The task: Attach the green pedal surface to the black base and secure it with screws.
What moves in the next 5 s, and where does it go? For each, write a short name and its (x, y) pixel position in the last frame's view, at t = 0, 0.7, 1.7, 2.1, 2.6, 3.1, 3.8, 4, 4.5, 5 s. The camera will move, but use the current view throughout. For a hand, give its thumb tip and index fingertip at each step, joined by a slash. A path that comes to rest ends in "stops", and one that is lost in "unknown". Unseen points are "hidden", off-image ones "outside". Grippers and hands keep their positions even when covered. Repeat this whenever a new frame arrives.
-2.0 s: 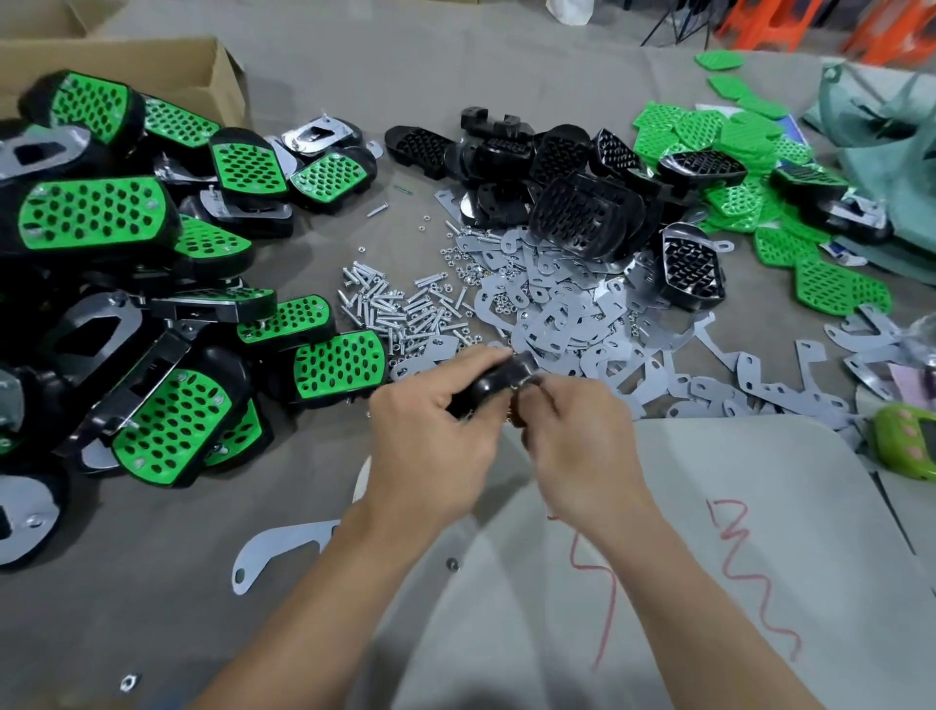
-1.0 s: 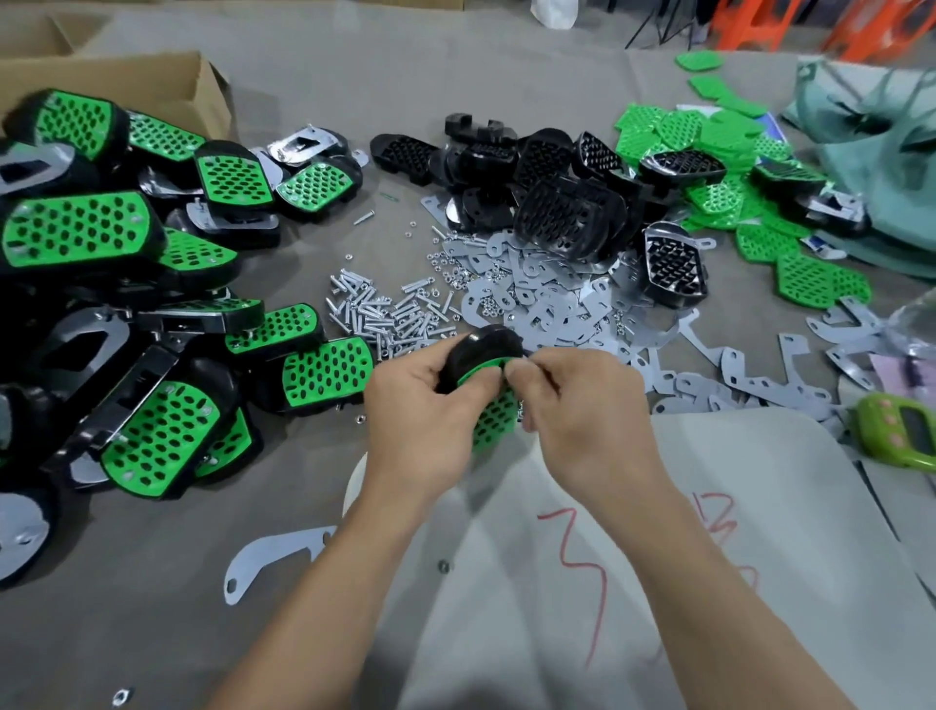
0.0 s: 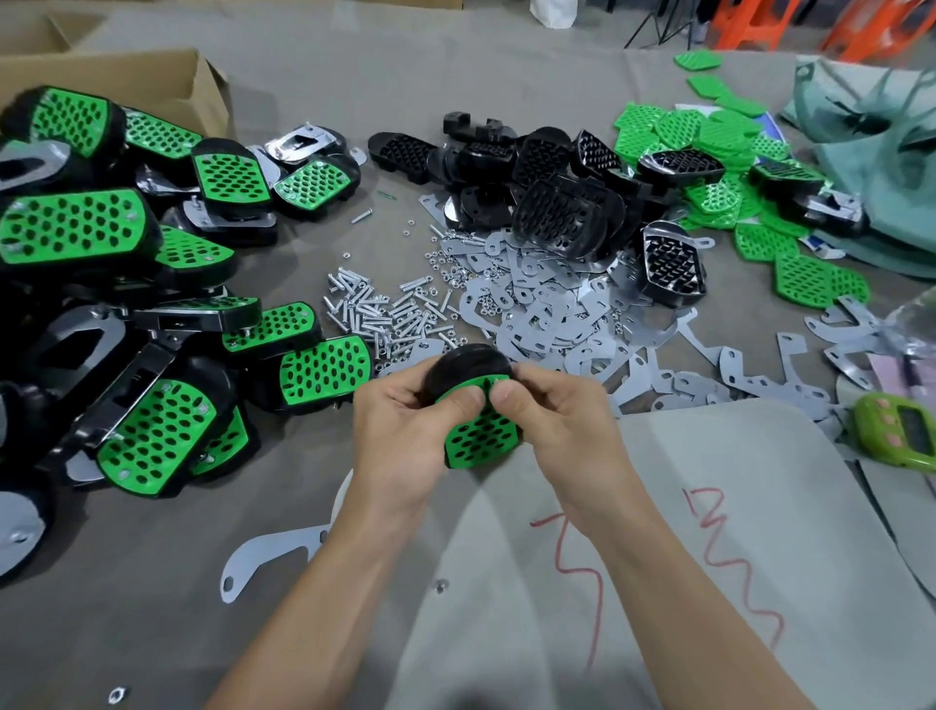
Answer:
black pedal base with green perforated surface: (474, 407) (481, 402) (392, 367) (427, 374) (428, 375) (446, 387) (445, 366) (449, 360) (484, 388) (459, 393)
small silver screw: hidden hidden (413, 340) hidden hidden hidden hidden hidden hidden (480, 365)
left hand: (482, 392)/(494, 358) (493, 385)/(495, 344) (383, 371)/(390, 372) (425, 384)/(412, 429) (431, 398)/(400, 434) (441, 402)/(404, 438) (437, 398)/(410, 435) (425, 395)/(409, 430) (472, 413)/(423, 449) (441, 406)/(461, 404)
right hand: (493, 380)/(475, 390) (499, 374)/(482, 373) (481, 303)/(465, 309) (446, 361)/(420, 351) (446, 364)/(425, 354) (465, 374)/(463, 371) (478, 369)/(481, 388) (463, 385)/(472, 380) (474, 368)/(517, 315) (488, 315)/(495, 352)

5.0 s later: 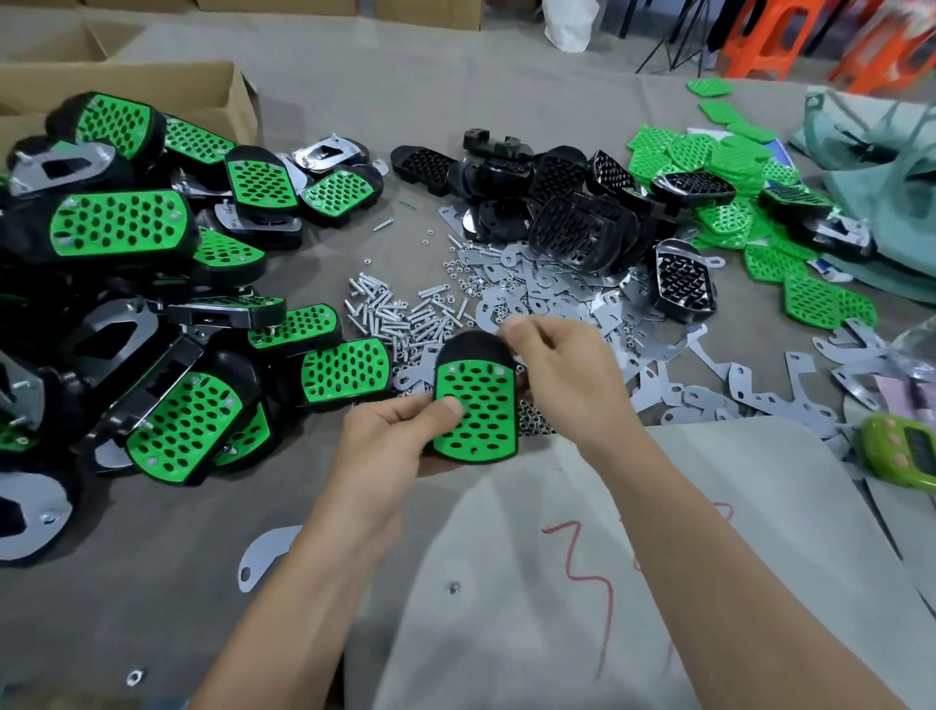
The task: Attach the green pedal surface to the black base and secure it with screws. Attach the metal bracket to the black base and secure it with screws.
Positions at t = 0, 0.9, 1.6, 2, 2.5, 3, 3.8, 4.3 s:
black pedal base with green perforated surface: (475, 397) (429, 372) (460, 352) (463, 351) (488, 361) (539, 409) (536, 461) (538, 466)
small silver screw: (497, 370) (443, 340) (479, 322) (492, 326) (509, 330) (511, 392) (514, 473) (515, 480)
small silver screw: (452, 369) (401, 349) (438, 329) (450, 331) (465, 334) (487, 375) (517, 430) (517, 437)
small silver screw: hidden hidden (486, 406) (482, 409) hidden hidden (589, 459) (589, 469)
left hand: (457, 408)/(478, 407) (429, 421)/(428, 385) (464, 400)/(474, 366) (468, 407)/(485, 394) (489, 408)/(500, 369) (515, 435)/(505, 360) (512, 474)/(517, 406) (496, 471)/(521, 411)
right hand: (507, 322)/(511, 359) (508, 315)/(487, 311) (499, 402)/(495, 404) (491, 410)/(487, 418) (501, 420)/(501, 386) (589, 431)/(581, 401) (596, 399)/(623, 413) (641, 399)/(631, 411)

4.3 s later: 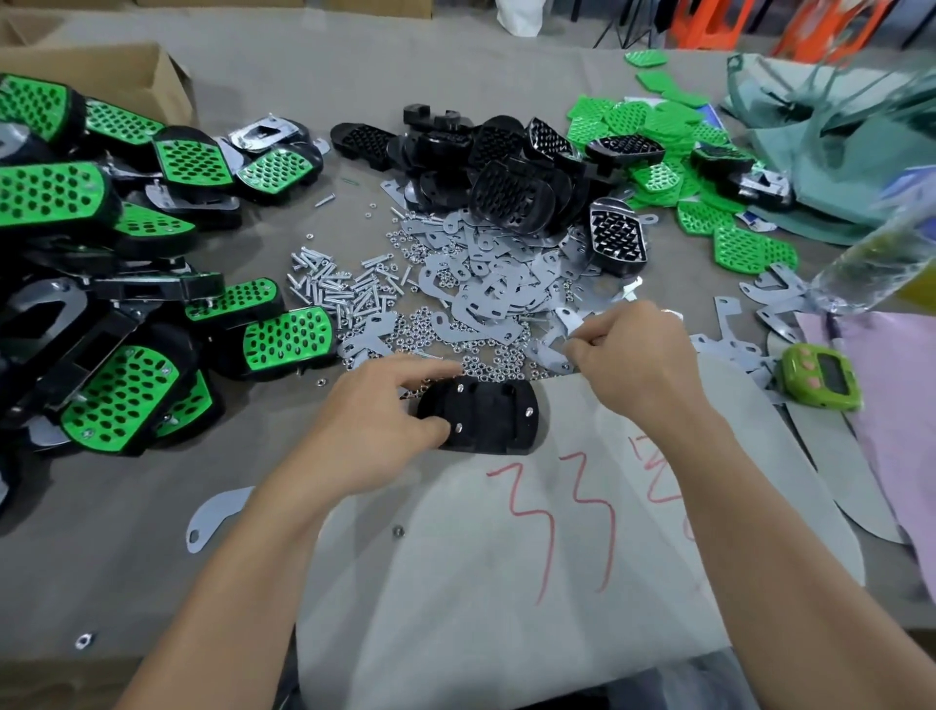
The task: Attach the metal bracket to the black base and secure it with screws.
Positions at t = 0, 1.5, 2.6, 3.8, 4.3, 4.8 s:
left hand: (440, 421)/(461, 363) (422, 324)/(420, 294) (484, 304)/(478, 253) (425, 289)/(437, 269) (501, 303)/(499, 259) (559, 316)/(565, 278)
right hand: (577, 346)/(569, 358) (515, 273)/(512, 262) (566, 278)/(549, 247) (526, 306)/(507, 290) (628, 321)/(611, 297) (712, 341)/(685, 337)

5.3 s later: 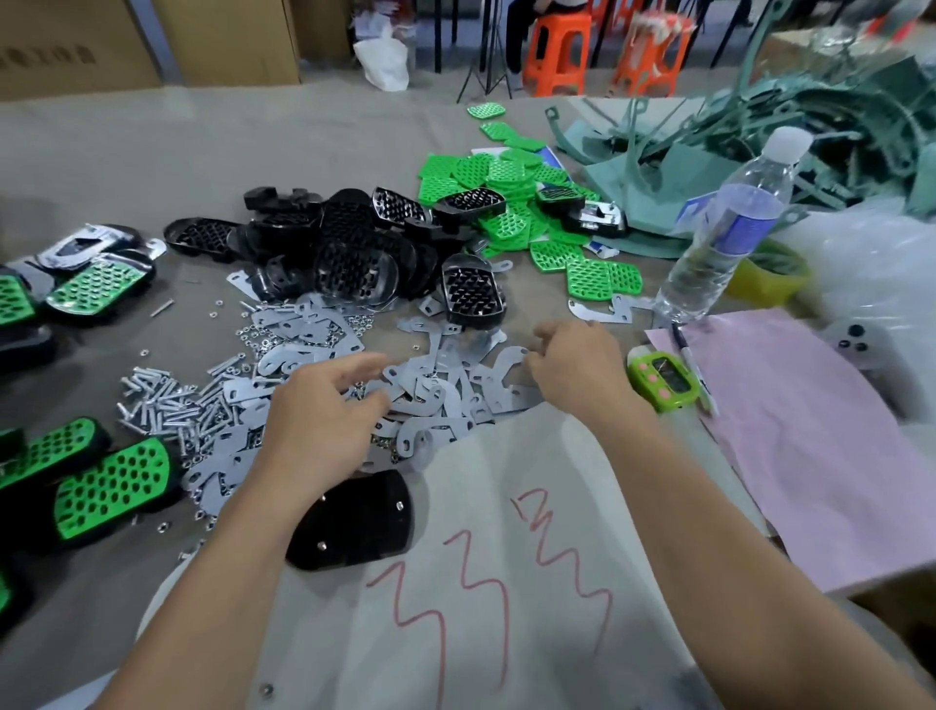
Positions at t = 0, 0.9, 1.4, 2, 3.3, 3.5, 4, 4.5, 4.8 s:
flat L-shaped metal bracket: hidden (550, 339) (492, 346) (340, 473) (344, 496) (340, 501) (346, 497) stops
left hand: (379, 389)/(388, 355) (368, 392)/(375, 356) (352, 400)/(353, 362) (320, 472)/(317, 448) (330, 530)/(337, 462) (322, 553)/(341, 471) (325, 535)/(341, 468) (324, 534)/(343, 475) (317, 537)/(345, 474)
right hand: (535, 354)/(534, 337) (579, 330)/(567, 327) (517, 335)/(489, 333) (385, 444)/(373, 455) (375, 483)/(371, 474) (369, 491)/(372, 488) (377, 479)/(364, 472) (400, 497)/(362, 474) (413, 501)/(394, 477)

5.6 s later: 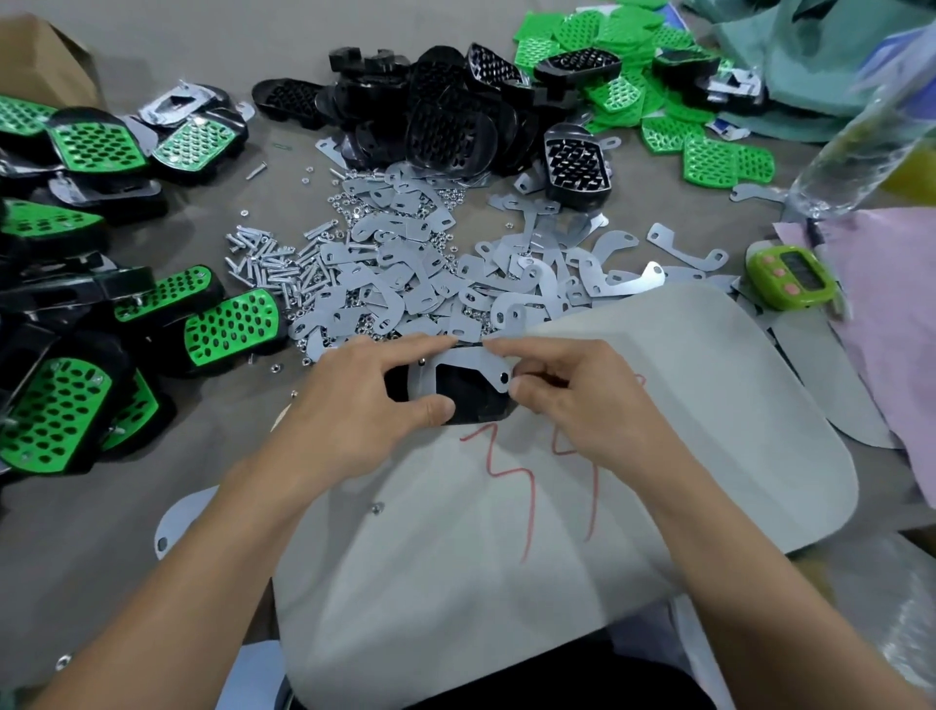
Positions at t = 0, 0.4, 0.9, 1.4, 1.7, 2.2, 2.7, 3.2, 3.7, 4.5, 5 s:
black pedal base with green perforated surface: (452, 386) (450, 383) (450, 383) (456, 389) (452, 392) (443, 405) (443, 406) (444, 406) (441, 411) (422, 415) (424, 409)
flat L-shaped metal bracket: (455, 360) (455, 358) (452, 355) (448, 362) (447, 363) (440, 373) (438, 373) (439, 371) (441, 377) (434, 383) (437, 390)
left hand: (461, 404)/(465, 320) (458, 411)/(467, 337) (451, 404)/(449, 331) (476, 359)/(452, 359) (476, 357)/(453, 365) (446, 374)/(429, 387) (447, 378)/(420, 392) (452, 367)/(426, 390) (450, 357)/(418, 393) (436, 367)/(413, 396) (435, 374)/(412, 400)
right hand: (517, 382)/(488, 345) (510, 383)/(501, 351) (503, 376)/(494, 345) (489, 386)/(484, 358) (489, 395)/(483, 358) (470, 402)/(456, 363) (476, 390)/(458, 367) (459, 388)/(449, 358) (462, 400)/(467, 376) (416, 431)/(445, 368) (421, 430)/(439, 372)

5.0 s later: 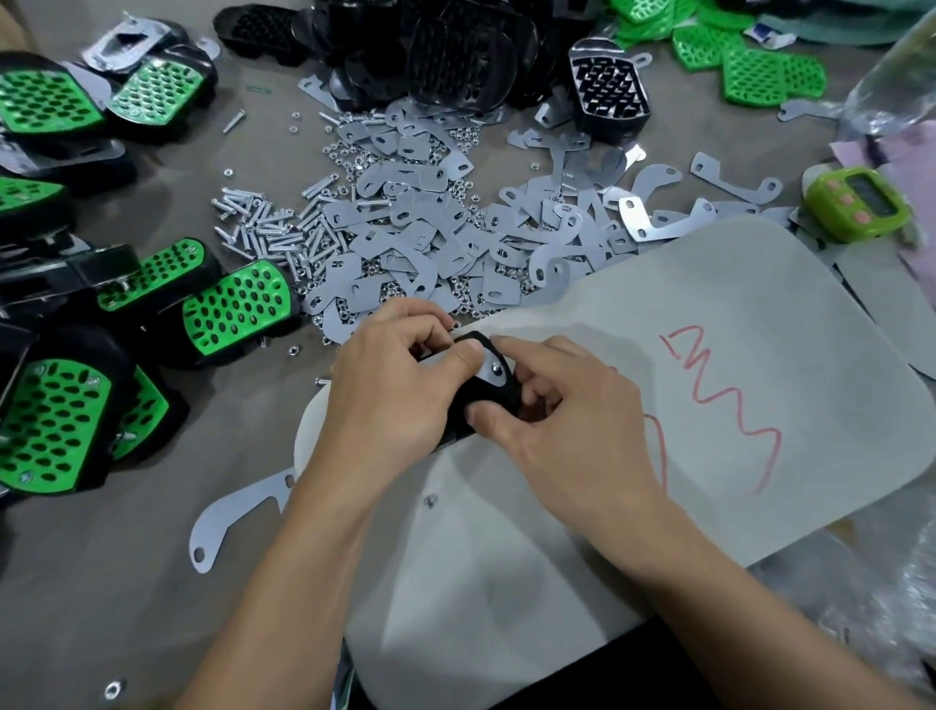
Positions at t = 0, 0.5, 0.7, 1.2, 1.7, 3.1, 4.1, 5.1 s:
black pedal base with green perforated surface: (471, 385) (448, 401) (440, 398) (435, 402) (434, 405) (447, 406) (447, 403) (440, 404)
flat L-shaped metal bracket: (477, 362) (431, 384) (426, 376) stops
left hand: (472, 343)/(451, 375) (364, 324)/(365, 327) (389, 387)/(392, 408) (413, 390)/(395, 363) (409, 386)/(392, 369) (395, 393)/(403, 375) (424, 408)/(408, 369) (406, 410)/(406, 354)
right hand: (468, 408)/(484, 342) (482, 364)/(470, 336) (476, 361)/(469, 331) (409, 367)/(467, 346) (427, 370)/(459, 357) (446, 363)/(453, 361) (475, 371)/(465, 377) (414, 401)/(441, 371)

